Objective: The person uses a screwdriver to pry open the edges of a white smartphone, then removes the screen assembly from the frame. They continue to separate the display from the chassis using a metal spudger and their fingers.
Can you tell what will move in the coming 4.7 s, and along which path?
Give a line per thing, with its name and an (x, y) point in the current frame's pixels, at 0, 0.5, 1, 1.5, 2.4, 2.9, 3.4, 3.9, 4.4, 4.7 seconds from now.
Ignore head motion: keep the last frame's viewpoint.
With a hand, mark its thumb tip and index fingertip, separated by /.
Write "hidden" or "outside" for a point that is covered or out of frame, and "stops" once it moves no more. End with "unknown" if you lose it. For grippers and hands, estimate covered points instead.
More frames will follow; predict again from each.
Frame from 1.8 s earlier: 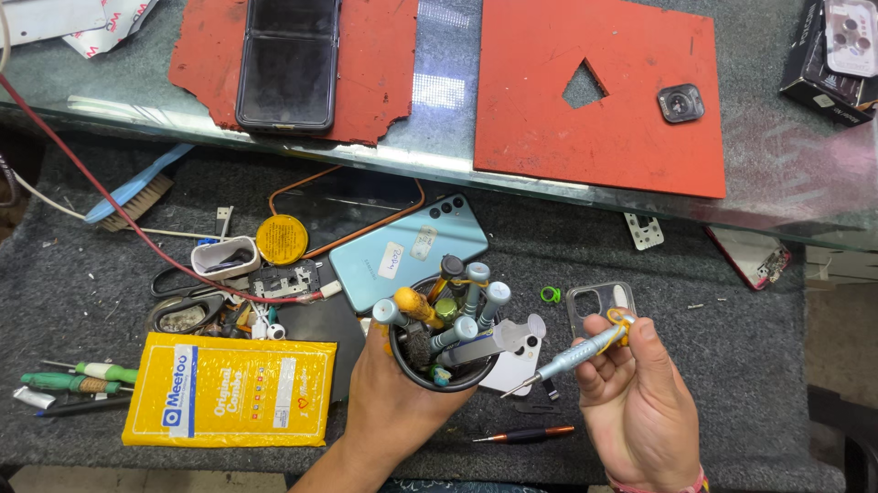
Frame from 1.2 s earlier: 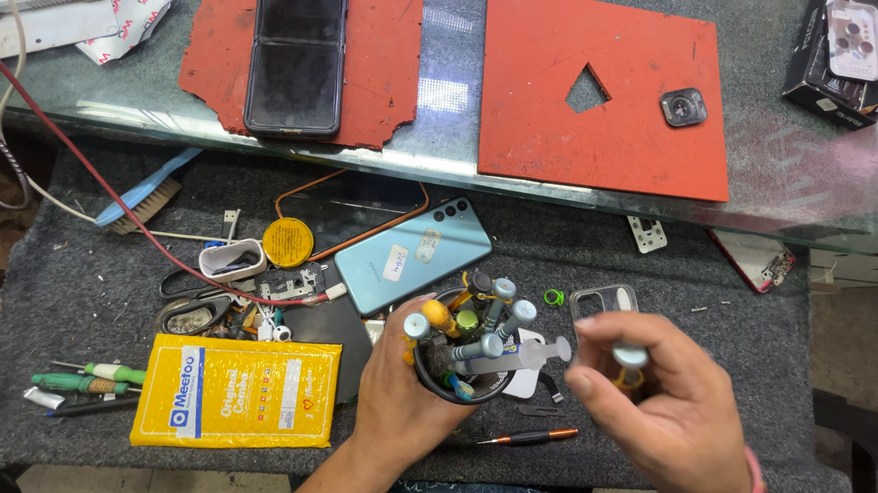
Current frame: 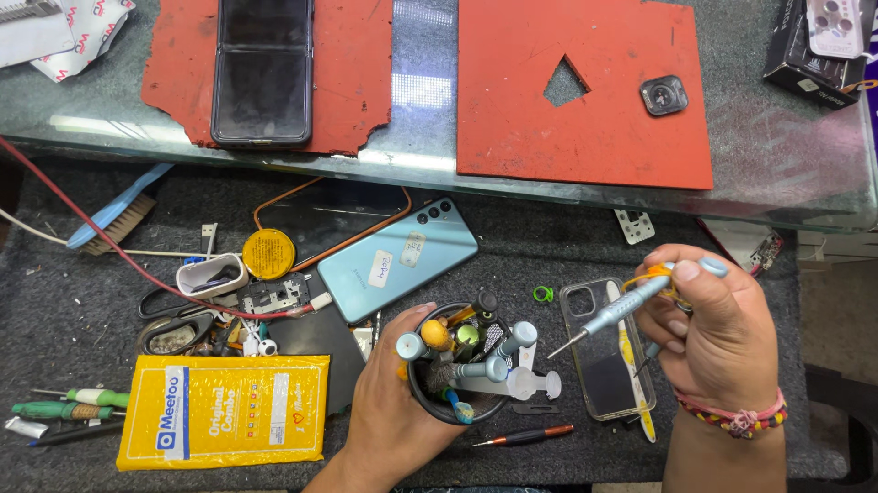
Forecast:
black mesh tool cup: (460, 367) (360, 371) outside (61, 333) stops
light blue screwdriver with yellow band: (682, 304) (667, 255) (615, 256) (477, 359) (565, 326) (575, 347) (605, 351) (657, 347) (520, 330) (524, 323)
light blue screwdriver with yellow band: (620, 307) (576, 261) (549, 267) stops
white iPhone: (473, 377) (473, 377) (473, 377) (406, 352) (346, 289) (461, 256) (323, 255) (318, 269) (303, 243) (313, 230)
clear phone case: (608, 349) (608, 349) (608, 349) (608, 349) (608, 349) (608, 349) (592, 347) (584, 344) (473, 342) (473, 342)
left hand: (485, 400)/(421, 309) (428, 397)/(368, 317) (89, 326)/outside (125, 382)/(0, 383) (461, 376)/(447, 279) (458, 364)/(315, 201) (374, 276)/(394, 224) (352, 263)/(406, 247) (326, 251)/(382, 241) (314, 253)/(354, 234)
right hand: (686, 270)/(660, 263) (637, 246)/(624, 246) (582, 256)/(599, 225) (453, 402)/(452, 318) (544, 333)/(520, 309) (564, 299)/(535, 291) (562, 372)/(598, 311) (618, 345)/(624, 305) (566, 284)/(538, 305) (550, 332)/(538, 326)

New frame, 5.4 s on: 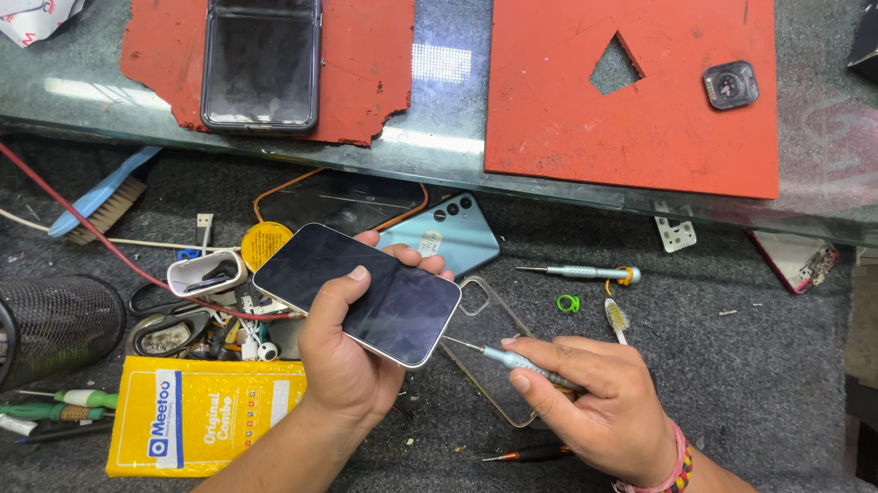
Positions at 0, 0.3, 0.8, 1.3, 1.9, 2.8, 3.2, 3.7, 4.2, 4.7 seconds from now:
light blue screwdriver with yellow band: (521, 364) (521, 367) (518, 369) (511, 373) (502, 369) (572, 318) stops
light blue screwdriver with yellow band: (584, 273) (584, 273) (584, 273) (584, 273) (584, 273) (567, 268) (559, 282) (515, 359) stops
left hand: (361, 273)/(375, 233) (359, 273)/(374, 233) (360, 285)/(367, 236) (364, 293)/(363, 248) (367, 290)/(366, 244) (359, 283)/(374, 245) (355, 282)/(368, 245) (352, 281)/(365, 242) stops
right hand: (518, 377)/(510, 344) (518, 381)/(510, 351) (523, 378)/(508, 355) (512, 386)/(513, 357) (506, 389)/(507, 361) (574, 305)/(574, 280) (572, 308)/(572, 284) (526, 372)/(522, 347) (527, 373)/(523, 348) (518, 382)/(521, 347)

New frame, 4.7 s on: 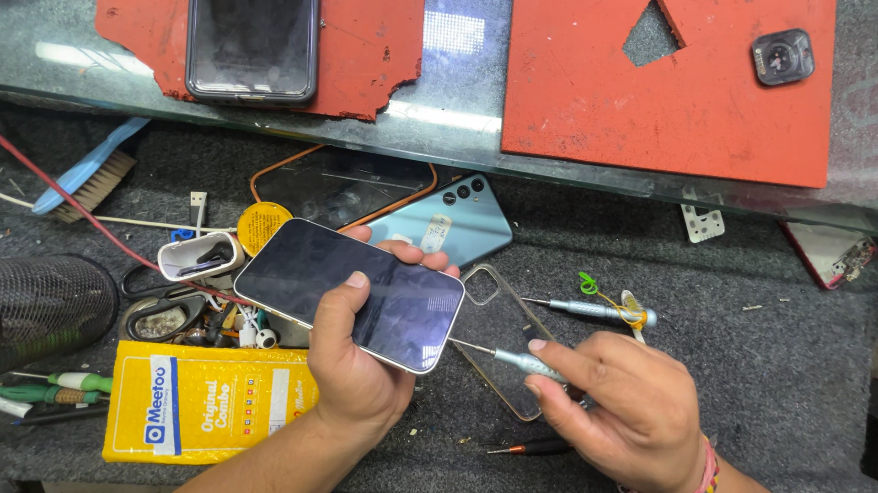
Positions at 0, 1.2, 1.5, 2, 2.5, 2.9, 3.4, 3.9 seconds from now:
light blue screwdriver with yellow band: (531, 363) (527, 379) (528, 360) (622, 268) (604, 261) (597, 268) (620, 279) (620, 279)
light blue screwdriver: hidden hidden hidden outside outside outside (378, 416) (566, 356)
white iPhone: (350, 294) (356, 301) (361, 297) (509, 345) (501, 320) (501, 320) (501, 320) (513, 325)
left hand: (356, 279)/(367, 230) (369, 286)/(374, 243) (375, 278)/(378, 234) (530, 360)/(507, 298) (331, 369)/(324, 320) outside outside/(283, 485) (486, 364)/(461, 333)
right hand: (533, 384)/(539, 347) (533, 398)/(526, 379) (547, 380)/(542, 352) (617, 282)/(620, 257) (599, 278)/(602, 247) (587, 285)/(596, 252) (536, 437)/(510, 365) (577, 380)/(543, 371)

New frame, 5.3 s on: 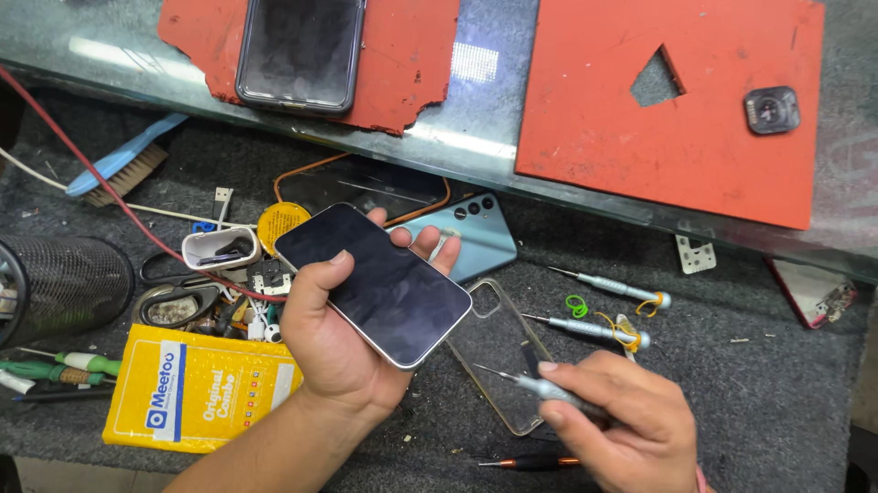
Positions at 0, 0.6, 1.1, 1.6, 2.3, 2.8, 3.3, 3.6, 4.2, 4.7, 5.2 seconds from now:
light blue screwdriver: (551, 392) (529, 374) (529, 372) (525, 368) (518, 377) (517, 374) (529, 376) stops
left hand: (343, 257)/(381, 216) (356, 257)/(381, 223) (364, 262)/(371, 214) (373, 264)/(363, 214) (385, 277)/(379, 225) (383, 273)/(374, 221) (386, 269)/(379, 219) (387, 271)/(383, 220) stops
right hand: (551, 409)/(553, 370) (528, 391)/(534, 354) (524, 389)/(536, 352) (523, 379)/(532, 349) (518, 383)/(524, 359) (526, 384)/(527, 353) (528, 400)/(533, 346) (528, 394)/(528, 353) (535, 389)/(535, 344) (535, 389)/(535, 355) (537, 389)/(535, 357)

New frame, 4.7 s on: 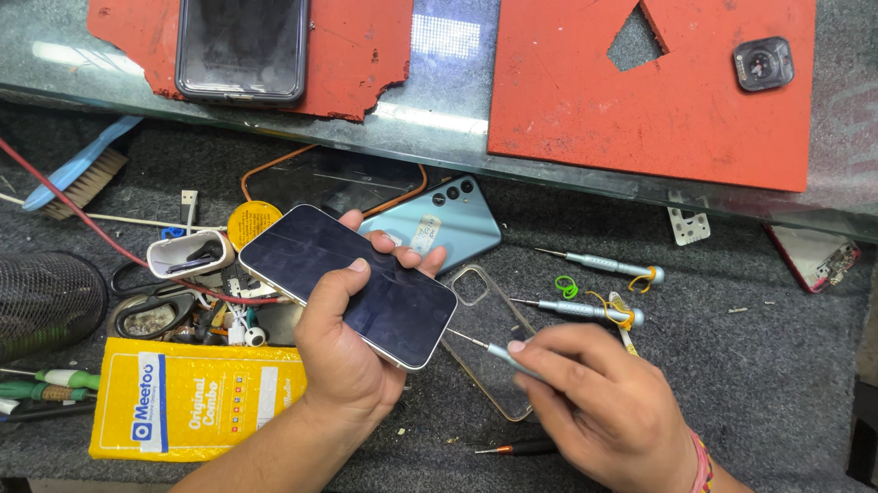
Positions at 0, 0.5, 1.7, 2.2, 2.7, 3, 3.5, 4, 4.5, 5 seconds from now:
light blue screwdriver: (517, 362) (517, 361) (537, 347) (582, 339) (549, 365) (512, 371) stops
white iPhone: (348, 286) (348, 285) (443, 327) (431, 317) (343, 277) (347, 284) stops
left hand: (361, 269)/(358, 213) (361, 267)/(358, 212) (457, 296)/(475, 270) (444, 280)/(470, 269) (339, 247)/(361, 208) (340, 258)/(357, 212) (346, 259)/(362, 214) stops
right hand: (522, 380)/(519, 346) (523, 380)/(520, 349) (542, 366)/(538, 342) (585, 359)/(580, 330) (552, 380)/(555, 349) (516, 388)/(519, 357) (511, 390)/(516, 361) (512, 390)/(517, 361) (513, 389)/(514, 360) (515, 387)/(513, 353)

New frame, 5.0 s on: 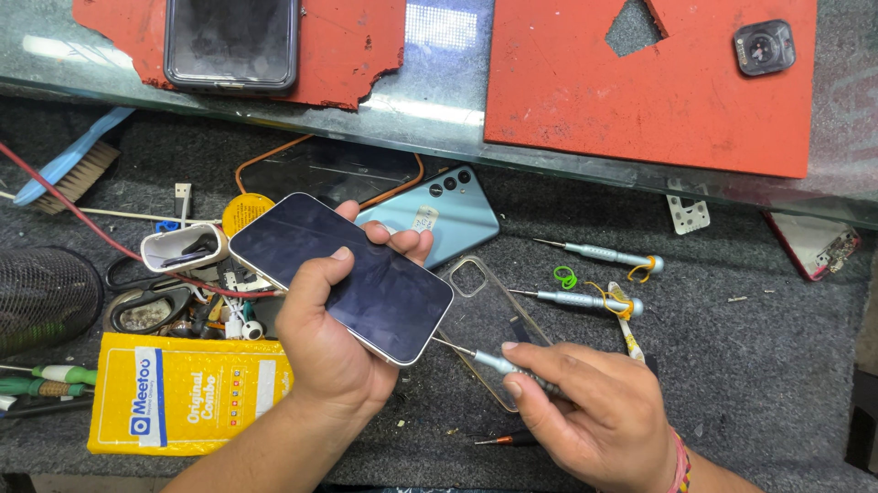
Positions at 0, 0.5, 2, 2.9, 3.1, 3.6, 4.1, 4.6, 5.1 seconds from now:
light blue screwdriver: (506, 367) (496, 371) (502, 368) (510, 370) (508, 368) (508, 372) (553, 353) (557, 384) (558, 389)
white iPhone: (342, 278) (346, 287) (341, 285) (342, 282) (341, 282) (341, 281) (355, 289) (388, 305) (393, 309)
left hand: (340, 256)/(352, 204) (361, 267)/(354, 226) (356, 264)/(352, 216) (354, 259)/(354, 213) (354, 259)/(354, 213) (351, 258)/(353, 211) (361, 268)/(362, 219) (390, 288)/(396, 233) (398, 295)/(403, 232)
right hand: (513, 380)/(511, 347) (498, 384)/(506, 363) (507, 384)/(504, 349) (519, 386)/(512, 339) (514, 389)/(508, 342) (512, 396)/(504, 354) (539, 376)/(546, 314) (493, 381)/(534, 345) (496, 380)/(547, 361)

